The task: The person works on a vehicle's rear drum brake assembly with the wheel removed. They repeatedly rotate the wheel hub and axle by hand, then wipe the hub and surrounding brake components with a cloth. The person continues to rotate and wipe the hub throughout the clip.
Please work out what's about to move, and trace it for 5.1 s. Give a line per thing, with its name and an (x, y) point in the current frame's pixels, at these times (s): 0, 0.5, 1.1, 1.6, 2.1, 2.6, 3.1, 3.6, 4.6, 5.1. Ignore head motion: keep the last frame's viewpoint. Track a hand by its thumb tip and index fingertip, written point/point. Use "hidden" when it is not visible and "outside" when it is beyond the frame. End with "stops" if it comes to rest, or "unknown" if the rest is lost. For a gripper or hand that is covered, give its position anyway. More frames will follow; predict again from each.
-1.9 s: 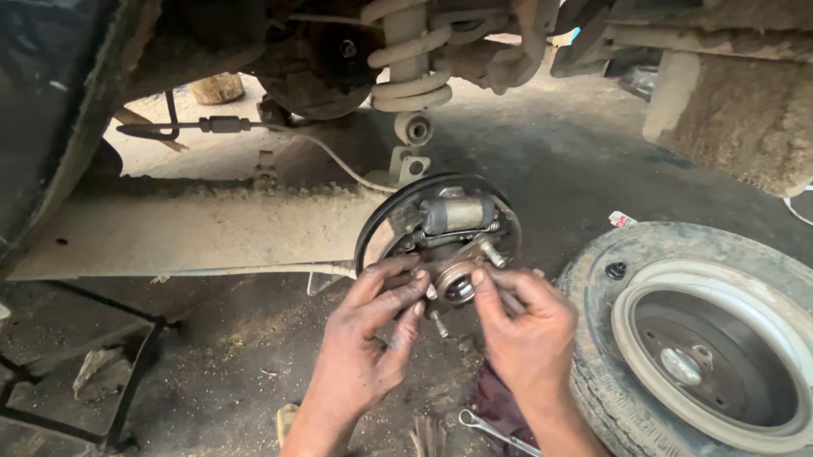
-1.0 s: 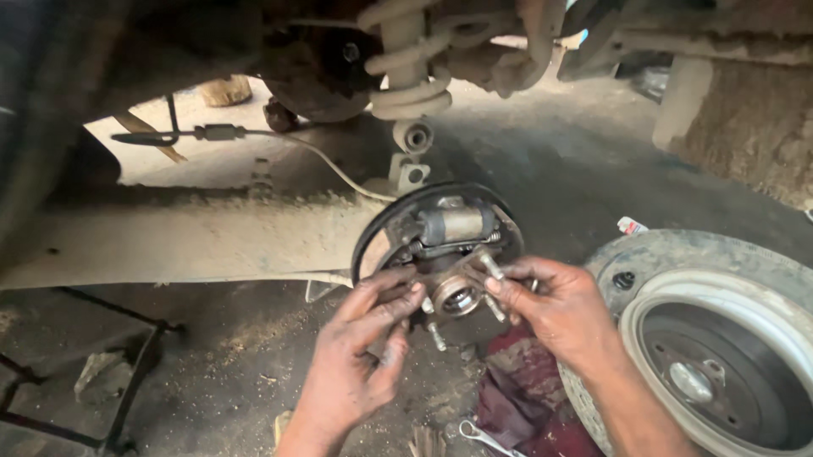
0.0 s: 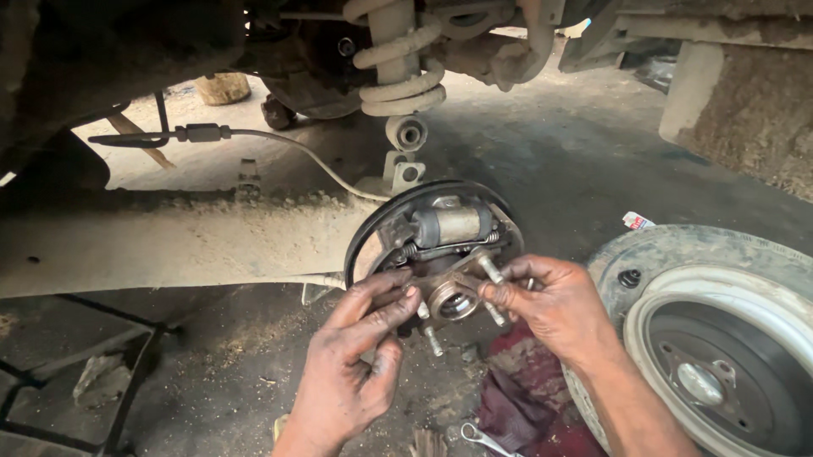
flat metal scraper: (483, 286) (495, 286) (446, 271) (453, 268) (494, 299) (496, 280) (436, 280) (500, 271) (420, 286) (502, 269)
left hand: (386, 343)/(417, 295) (387, 343)/(415, 295) (388, 345)/(419, 294) (389, 348)/(418, 294) (386, 348)/(417, 292) (392, 336)/(414, 305) (397, 335)/(409, 318) stops
right hand: (490, 289)/(495, 285) (488, 288)/(505, 289) (463, 286)/(483, 285) (467, 291)/(493, 295) (490, 314)/(515, 313) (492, 289)/(487, 278) (461, 291)/(468, 279) (489, 282)/(497, 273) (450, 297)/(467, 285) (487, 280)/(498, 273)

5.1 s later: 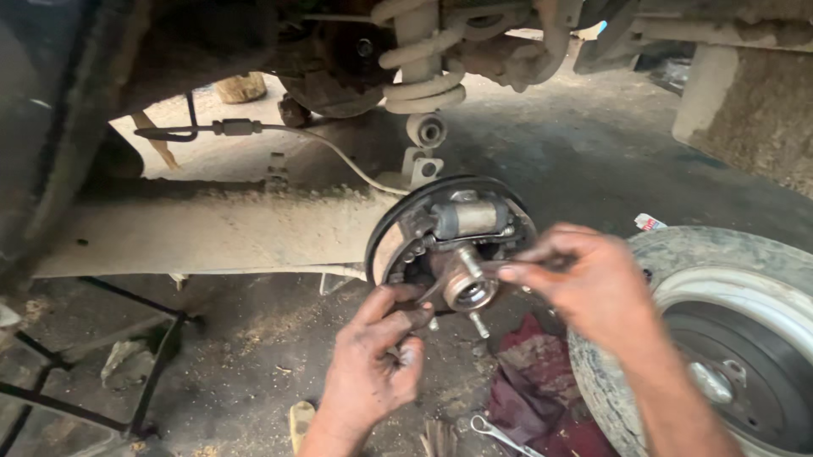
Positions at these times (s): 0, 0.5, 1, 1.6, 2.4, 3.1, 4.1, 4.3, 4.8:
flat metal scraper: (514, 265) (459, 270) (562, 268) (522, 290) (469, 261) (457, 253) (556, 300) (543, 290) (492, 273)
left hand: (411, 340)/(427, 310) (408, 337)/(424, 307) (408, 342)/(413, 337) (420, 333)/(445, 269) (412, 328)/(408, 239) (410, 333)/(390, 236) (408, 337)/(432, 267) (410, 343)/(434, 282) (437, 317)/(426, 267)
right hand: (500, 276)/(510, 269) (469, 289)/(494, 276) (569, 284)/(566, 276) (504, 287)/(515, 287) (485, 281)/(504, 284) (477, 280)/(498, 286) (568, 317)/(568, 313) (539, 302)/(528, 283) (497, 280)/(496, 272)

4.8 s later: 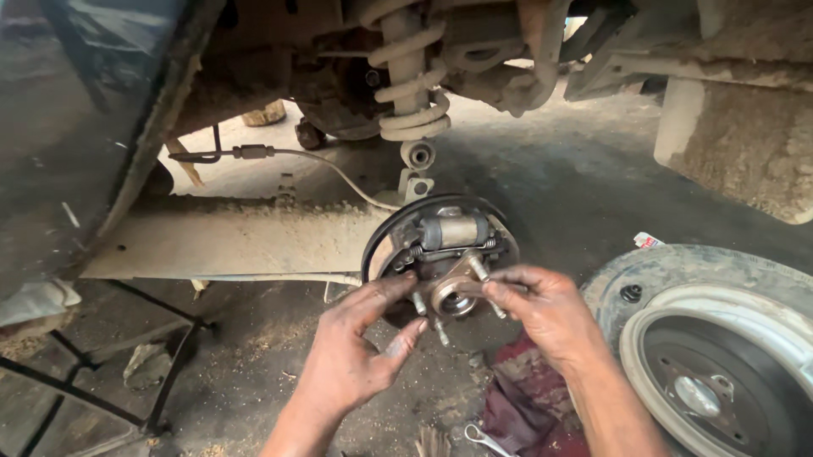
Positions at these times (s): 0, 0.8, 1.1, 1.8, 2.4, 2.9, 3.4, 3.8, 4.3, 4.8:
flat metal scraper: (480, 288) (475, 280) (465, 278) (463, 282) hidden hidden hidden hidden hidden hidden
white plastic packet: hidden (790, 405) (790, 405) (790, 405) (790, 405) (790, 303) (494, 382) (488, 368) hidden hidden
left hand: (421, 327)/(412, 281) (439, 325)/(393, 249) (429, 311)/(405, 252) (441, 310)/(437, 284) (435, 313)/(441, 284) (424, 318)/(439, 286) (422, 323)/(441, 287) (437, 323)/(440, 288) (431, 323)/(440, 285) (428, 335)/(448, 274)
right hand: (484, 295)/(485, 287) (483, 281)/(506, 289) (467, 283)/(496, 293) (474, 299)/(489, 305) (754, 320)/(775, 324) outside/(807, 291) (528, 372)/(506, 369) (548, 361)/(527, 353) (732, 317)/(729, 306) outside/(516, 452)

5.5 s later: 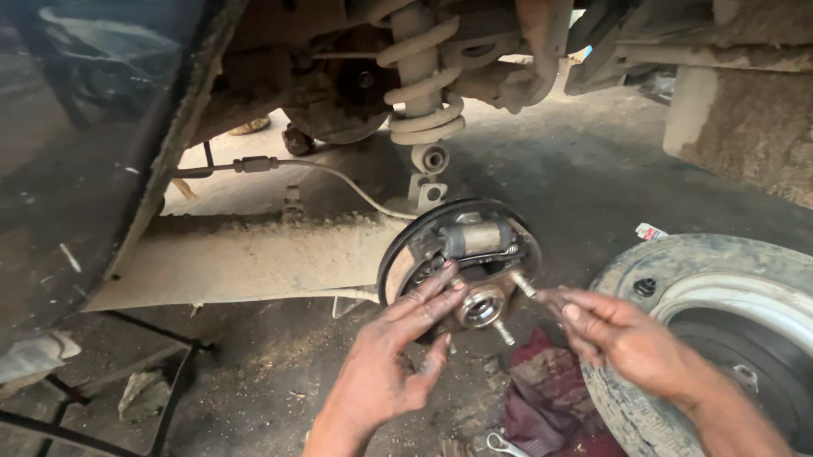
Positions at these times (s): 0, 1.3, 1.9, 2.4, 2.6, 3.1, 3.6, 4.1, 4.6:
flat metal scraper: (549, 298) (518, 311) (526, 307) (522, 296) (517, 316) (527, 333) (541, 319) (542, 303) (527, 304)
left hand: (443, 347)/(463, 284) (444, 345)/(464, 280) (441, 349)/(467, 279) (446, 354)/(465, 272) (456, 354)/(481, 269) (453, 355)/(481, 271) (459, 349)/(487, 264) (452, 350)/(478, 268) (449, 355)/(478, 271)
right hand: (560, 322)/(541, 321) (513, 320)/(511, 307) (511, 312)/(512, 299) (515, 306)/(514, 293) (507, 315)/(508, 303) (500, 329)/(506, 327) (509, 327)/(513, 323) (516, 311)/(523, 310) (511, 310)/(516, 318)

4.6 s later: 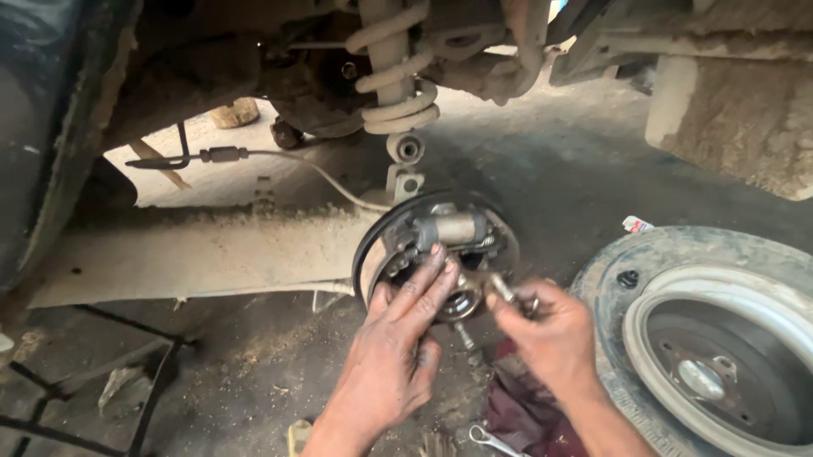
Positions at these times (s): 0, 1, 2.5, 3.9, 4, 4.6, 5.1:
flat metal scraper: (511, 298) (504, 322) (518, 299) (526, 293) (492, 294) (526, 300) (512, 301)
left hand: (424, 350)/(454, 265) (425, 349)/(456, 263) (429, 347)/(456, 266) (439, 356)/(429, 292) (446, 358)/(422, 296) (439, 346)/(417, 325) (428, 349)/(416, 340)
right hand: (494, 304)/(499, 312) (478, 318)/(482, 317) (495, 308)/(496, 310) (518, 307)/(521, 304) (500, 297)/(502, 289) (510, 293)/(507, 294) (487, 297)/(488, 305)

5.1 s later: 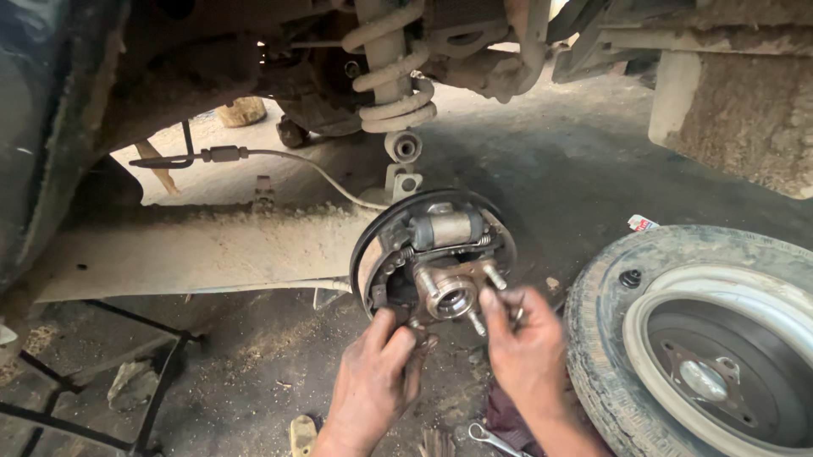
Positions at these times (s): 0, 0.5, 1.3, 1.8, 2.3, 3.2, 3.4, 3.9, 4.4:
flat metal scraper: (506, 305) (503, 322) (505, 291) (504, 311) (502, 285) (500, 285) (501, 311) (505, 286) (508, 314)
left hand: (422, 352)/(410, 342) (422, 351)/(414, 339) (409, 358)/(417, 339) (410, 357)/(420, 337) (410, 369)/(419, 343) (409, 364)/(416, 342) (407, 361)/(420, 337) (409, 364)/(420, 339) (406, 358)/(419, 333)
right hand: (481, 300)/(483, 308) (482, 308)/(484, 313) (483, 288)/(490, 297) (483, 295)/(489, 303) (482, 289)/(490, 303) (478, 284)/(487, 303) (481, 290)/(487, 309) (481, 281)/(499, 306) (496, 310)/(495, 321)

